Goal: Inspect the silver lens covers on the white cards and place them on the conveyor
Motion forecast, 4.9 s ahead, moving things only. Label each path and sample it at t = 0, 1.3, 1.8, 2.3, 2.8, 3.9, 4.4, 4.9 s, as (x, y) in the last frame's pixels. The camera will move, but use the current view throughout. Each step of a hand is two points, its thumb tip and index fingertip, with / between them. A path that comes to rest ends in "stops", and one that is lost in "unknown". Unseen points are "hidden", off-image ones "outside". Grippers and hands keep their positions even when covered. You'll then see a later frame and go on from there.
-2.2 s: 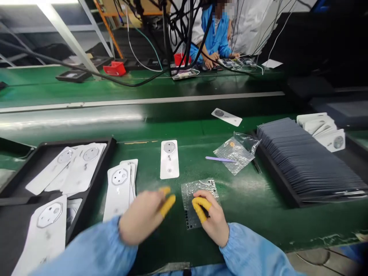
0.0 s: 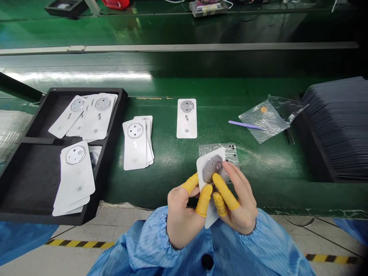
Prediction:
white card with silver lens cover: (212, 186) (178, 179) (206, 192) (203, 194) (200, 191) (207, 185) (213, 188) (208, 183)
clear sheet with black dot stickers: (221, 159) (219, 157) (212, 162) (211, 161) (208, 159) (202, 146) stops
left hand: (210, 189)/(215, 186) (178, 162)/(172, 151) (210, 176)/(213, 171) (203, 176)/(209, 171) (200, 172)/(203, 166) (204, 184)/(202, 166) (208, 195)/(208, 165) (204, 192)/(210, 167)
right hand: (214, 196)/(217, 178) (223, 171)/(218, 163) (217, 177)/(212, 168) (212, 173)/(206, 169) (214, 165)/(211, 162) (211, 180)/(201, 168) (213, 194)/(205, 179) (207, 196)/(202, 173)

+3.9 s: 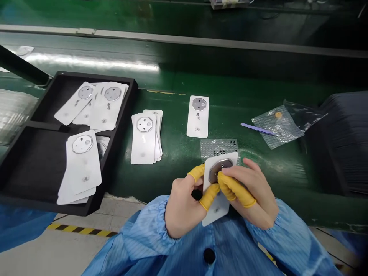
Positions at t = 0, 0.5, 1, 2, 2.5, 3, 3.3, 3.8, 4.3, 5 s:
white card with silver lens cover: (218, 188) (223, 190) (218, 185) (227, 189) (220, 193) (223, 187) (220, 190) (219, 191) (214, 184) (141, 138)
clear sheet with black dot stickers: (219, 152) (219, 152) (219, 152) (219, 152) (219, 152) (219, 152) (219, 152) (219, 152) (219, 152) (224, 158)
left hand: (219, 187)/(217, 168) (223, 199)/(225, 169) (218, 196)/(227, 171) (228, 187)/(223, 161) (220, 174)/(219, 183) (221, 172)/(222, 172) (218, 172)/(215, 185) (218, 175)/(215, 188) (218, 165)/(216, 171) (152, 136)/(141, 126)
right hand: (228, 185)/(220, 172) (229, 199)/(221, 182) (222, 200)/(218, 176) (234, 186)/(233, 166) (229, 180)/(245, 163) (231, 179)/(252, 165) (228, 181)/(246, 166) (227, 183)/(245, 166) (222, 173)/(231, 158) (227, 179)/(223, 170)

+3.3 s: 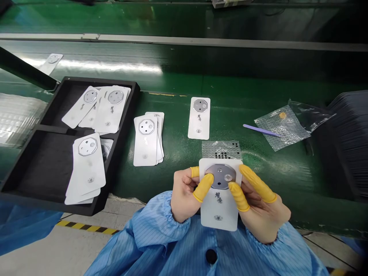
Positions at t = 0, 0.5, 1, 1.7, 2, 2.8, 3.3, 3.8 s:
white card with silver lens cover: (220, 194) (219, 194) (215, 187) (143, 140) stops
white card with silver lens cover: (199, 117) (199, 117) (199, 117) (199, 117) (199, 117) (199, 117) (199, 117) (187, 117)
clear sheet with black dot stickers: (222, 153) (222, 153) (222, 153) (226, 160) (227, 161) (229, 155) stops
left hand: (218, 176)/(215, 189) (218, 178)/(215, 191) (219, 169)/(217, 174) (153, 139)/(143, 129) (221, 183)/(220, 179) (223, 183)/(222, 178) (203, 167)/(203, 161) (193, 129)/(186, 117)
right hand: (228, 184)/(246, 170) (228, 186)/(245, 170) (223, 176)/(232, 161) (228, 181)/(225, 172) (232, 186)/(230, 174) (225, 184)/(215, 174) (223, 171)/(219, 168) (235, 172)/(232, 168)

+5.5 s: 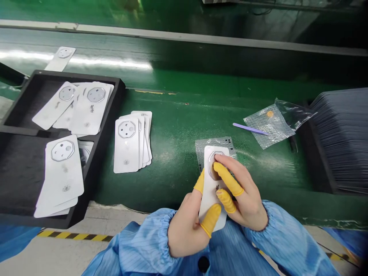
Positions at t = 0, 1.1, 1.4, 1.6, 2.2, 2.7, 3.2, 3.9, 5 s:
white card with silver lens cover: (214, 188) (212, 201) (208, 201) (206, 202) (201, 186) (198, 180) (198, 178) (197, 180) (181, 172)
clear sheet with black dot stickers: (215, 150) (215, 150) (215, 150) (215, 150) (215, 150) (215, 150) (215, 150) (215, 150) (214, 161)
right hand: (218, 193)/(218, 167) (223, 179)/(231, 158) (220, 180)/(229, 159) (216, 179)/(223, 158) (212, 179)/(201, 163) (204, 159)/(200, 152) (221, 148)/(219, 139) (207, 173)/(202, 158) (234, 153)/(224, 153)

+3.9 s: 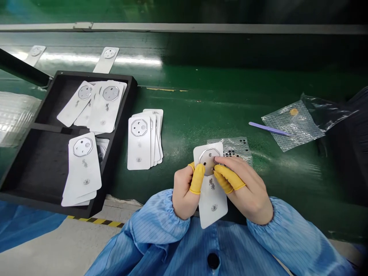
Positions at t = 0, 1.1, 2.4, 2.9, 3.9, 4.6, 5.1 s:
white card with silver lens cover: (210, 184) (193, 174) (216, 197) (207, 182) (177, 160) stops
clear sheet with black dot stickers: (233, 153) (227, 164) (229, 159) stops
left hand: (203, 168)/(205, 183) (186, 157)/(185, 173) (215, 177)/(215, 191) (202, 165)/(203, 159) (218, 180)/(223, 173) (217, 178)/(222, 174) (192, 172)/(196, 160)
right hand: (221, 176)/(216, 162) (249, 156)/(238, 154) (227, 174)/(227, 164) (229, 167)/(227, 151) (233, 185)/(222, 175) (228, 180)/(221, 170) (223, 173)/(220, 169)

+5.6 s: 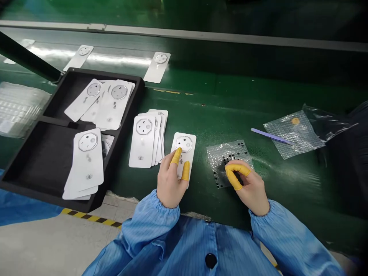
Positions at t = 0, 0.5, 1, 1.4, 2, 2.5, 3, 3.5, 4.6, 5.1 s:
white card with silver lens cover: (182, 159) (182, 158) (183, 158) (206, 176) (217, 185) (217, 185) (212, 193) (216, 188) (184, 167) (184, 166)
purple tweezers: (270, 136) (270, 136) (270, 136) (270, 136) (270, 136) (270, 136) (270, 136) (270, 136) (246, 131) (199, 153)
left hand: (185, 162)/(183, 151) (185, 161)/(176, 142) (181, 161)/(175, 146) (202, 177)/(199, 159) (212, 197)/(213, 178) (213, 188)/(210, 167) (217, 185)/(217, 181) (217, 179)/(219, 178) (182, 169)/(181, 165) (183, 168)/(180, 163)
right hand: (229, 173)/(227, 171) (239, 178)/(237, 182) (242, 180)/(242, 184) (230, 175)/(232, 172) (230, 193)/(221, 185) (231, 189)/(228, 171) (228, 184)/(231, 171) (231, 178)/(234, 166) (239, 150)/(229, 132) (205, 157)/(196, 156)

